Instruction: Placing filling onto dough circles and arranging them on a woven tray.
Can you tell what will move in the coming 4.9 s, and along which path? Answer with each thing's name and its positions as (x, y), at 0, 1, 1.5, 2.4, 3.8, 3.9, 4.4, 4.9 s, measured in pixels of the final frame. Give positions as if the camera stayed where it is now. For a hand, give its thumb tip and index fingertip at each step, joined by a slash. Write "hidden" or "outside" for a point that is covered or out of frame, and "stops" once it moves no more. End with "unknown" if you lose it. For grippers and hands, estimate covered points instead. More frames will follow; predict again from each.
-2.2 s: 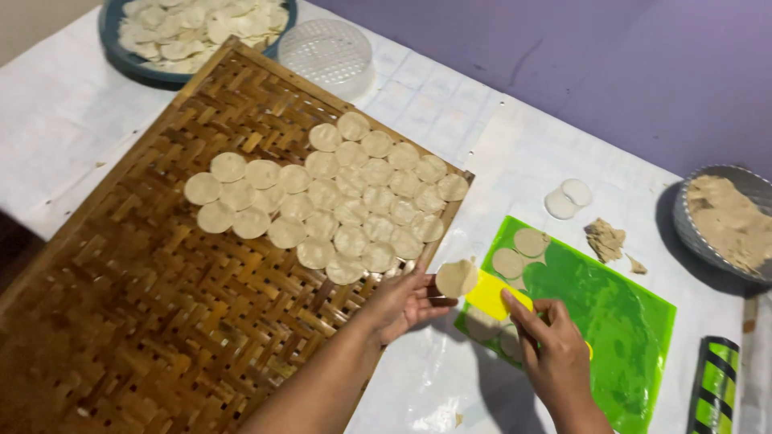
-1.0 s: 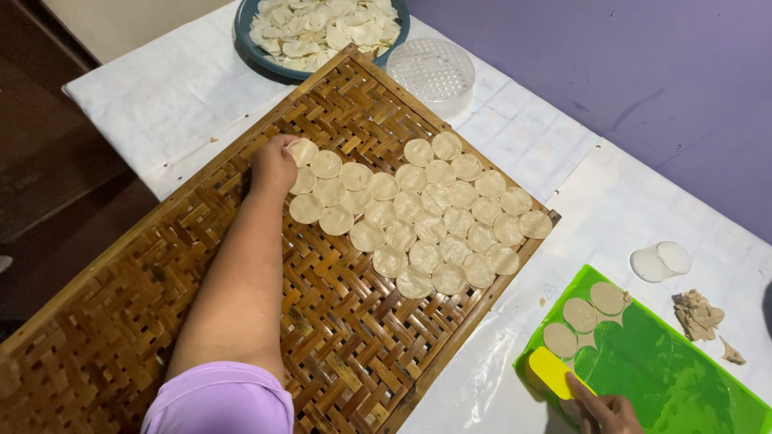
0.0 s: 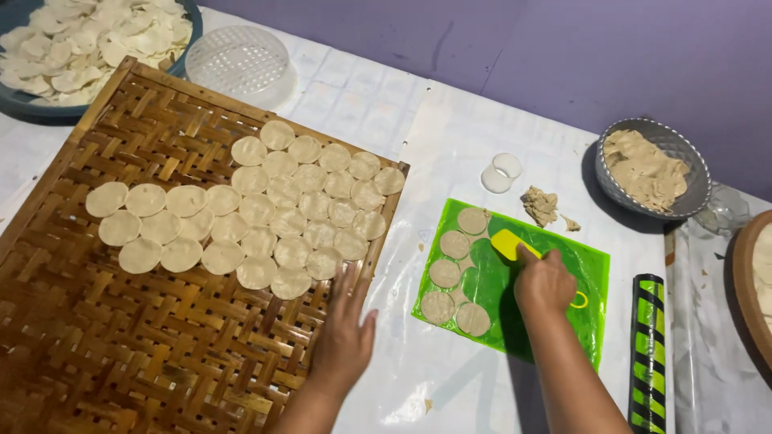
yellow spatula: (513, 247) (513, 222) (511, 241) (503, 273) (494, 224) (499, 221) (551, 219) (503, 229)
left hand: (368, 312)/(362, 265) (396, 333)/(392, 304) (397, 333)/(393, 304) (396, 333)/(393, 306) stops
right hand: (528, 262)/(519, 250) (523, 248)/(519, 228) (527, 265)/(523, 248) (519, 292)/(511, 280) (505, 243)/(497, 234) (510, 240)/(505, 232) (556, 228)/(548, 234) (512, 252)/(514, 244)

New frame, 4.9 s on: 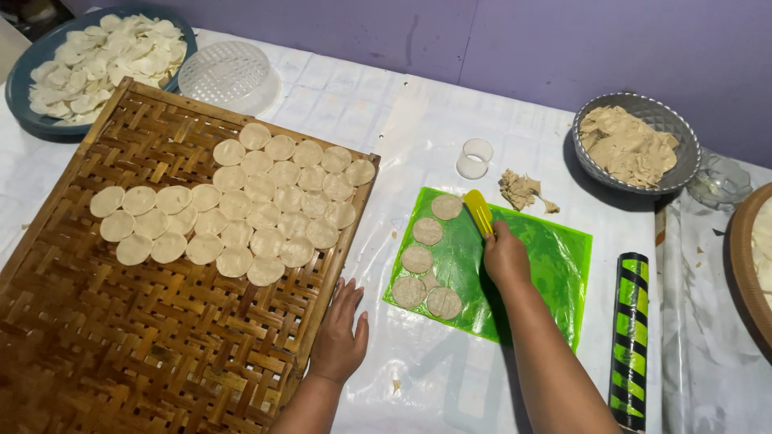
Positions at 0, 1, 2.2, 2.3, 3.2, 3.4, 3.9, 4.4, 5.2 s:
yellow spatula: (480, 215) (531, 225) (441, 331) (425, 338) (386, 314) (396, 310) (407, 310) (406, 314) (463, 231)
dough circle: (444, 303) (444, 303) (412, 323) (392, 334) (153, 289) (141, 284) (275, 292) (268, 286) (236, 284)
left hand: (362, 317)/(362, 290) (363, 319)/(361, 291) (356, 315)/(358, 299) (359, 315)/(392, 330) (167, 301)/(171, 293) (163, 290)/(169, 282) (290, 289)/(294, 280) (287, 282)/(283, 264) (321, 307)/(308, 286)
right hand: (489, 237)/(492, 230) (542, 248)/(546, 239) (466, 351)/(452, 329) (452, 359)/(437, 336) (413, 331)/(401, 313) (421, 329)/(413, 310) (430, 331)/(424, 311) (430, 337)/(424, 315) (481, 240)/(478, 242)

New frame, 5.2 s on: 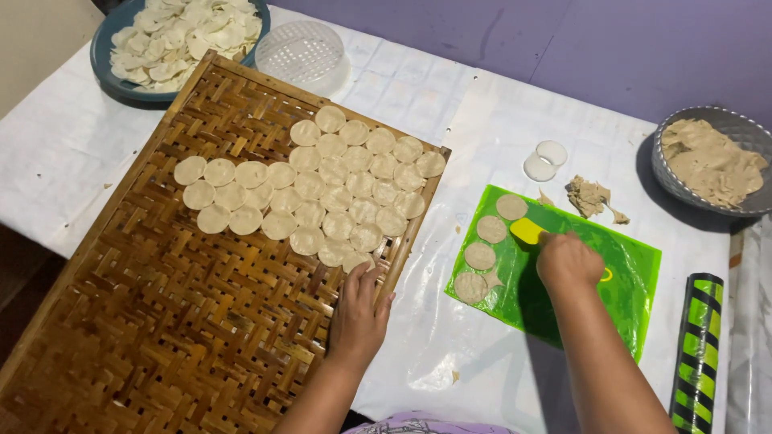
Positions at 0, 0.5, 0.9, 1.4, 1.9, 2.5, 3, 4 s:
yellow spatula: (530, 233) (511, 216) (446, 296) (463, 298) (518, 272) (508, 238) (434, 292) (458, 294)
dough circle: (511, 206) (490, 202) (411, 289) (401, 257) (389, 255) stops
dough circle: (491, 229) (491, 229) (491, 229) (491, 229) (491, 229) (485, 227) (402, 283) (190, 222)
left hand: (391, 294)/(378, 271) (388, 283)/(397, 274) (399, 292)/(400, 283) (395, 261)/(393, 253) (378, 259)/(365, 235) (400, 282)/(401, 267) (391, 279)/(396, 273) (170, 219)/(175, 214)
right hand: (549, 244)/(544, 245) (529, 238)/(527, 223) (475, 314)/(459, 295) (485, 318)/(479, 302) (538, 294)/(536, 280) (525, 258)/(519, 245) (465, 311)/(450, 294) (485, 307)/(475, 296)

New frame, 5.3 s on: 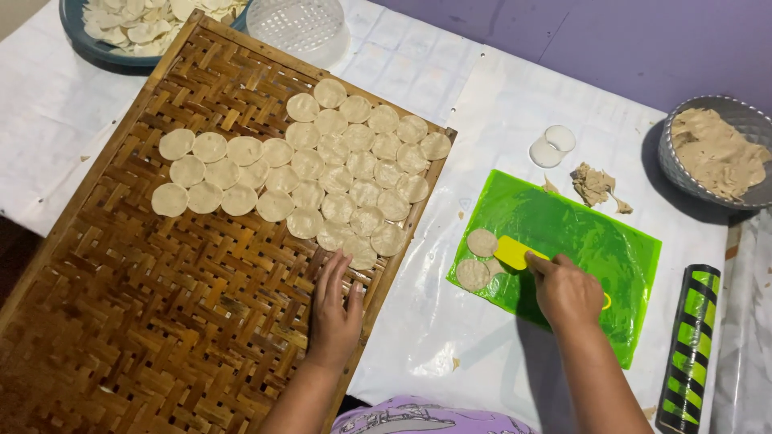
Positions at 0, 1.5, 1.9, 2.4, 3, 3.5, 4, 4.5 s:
yellow spatula: (516, 254) (468, 276) (468, 275) (532, 277) (517, 258) (591, 198) (532, 282) (502, 292)
dough circle: (482, 242) (178, 190) (167, 171) (159, 162) (165, 164) stops
left hand: (358, 287)/(349, 258) (165, 185)/(170, 181) (151, 168)/(158, 161) (157, 166)/(141, 138) (441, 315)/(450, 289) (437, 323)/(444, 296) (437, 319)/(445, 294) (430, 313)/(439, 287)
right hand: (536, 270)/(533, 261) (500, 293)/(487, 277) (501, 292)/(487, 278) (555, 302)/(553, 289) (533, 281)/(535, 267) (600, 210)/(592, 219) (559, 309)/(546, 290) (521, 312)/(515, 294)

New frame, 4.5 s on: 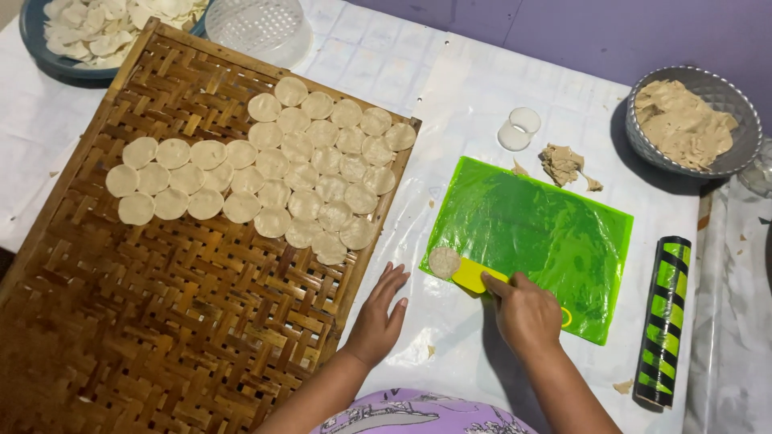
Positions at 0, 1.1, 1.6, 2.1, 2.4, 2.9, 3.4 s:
yellow spatula: (475, 276) (461, 265) (458, 268) (455, 271) (591, 249) (600, 185) (585, 219)
dough circle: (444, 260) (152, 209) (123, 158) (116, 151) stops
lump of dough scraps: (561, 163) (561, 163) (561, 163) (561, 163) (561, 163) (576, 188) (557, 229)
left hand: (403, 303)/(410, 277) (150, 213)/(149, 204) (108, 151)/(107, 145) (84, 148)/(60, 125) (230, 157)/(217, 119) (436, 294)/(432, 261) (444, 279)/(439, 253)
right hand: (495, 294)/(488, 277) (488, 277)/(476, 265) unknown

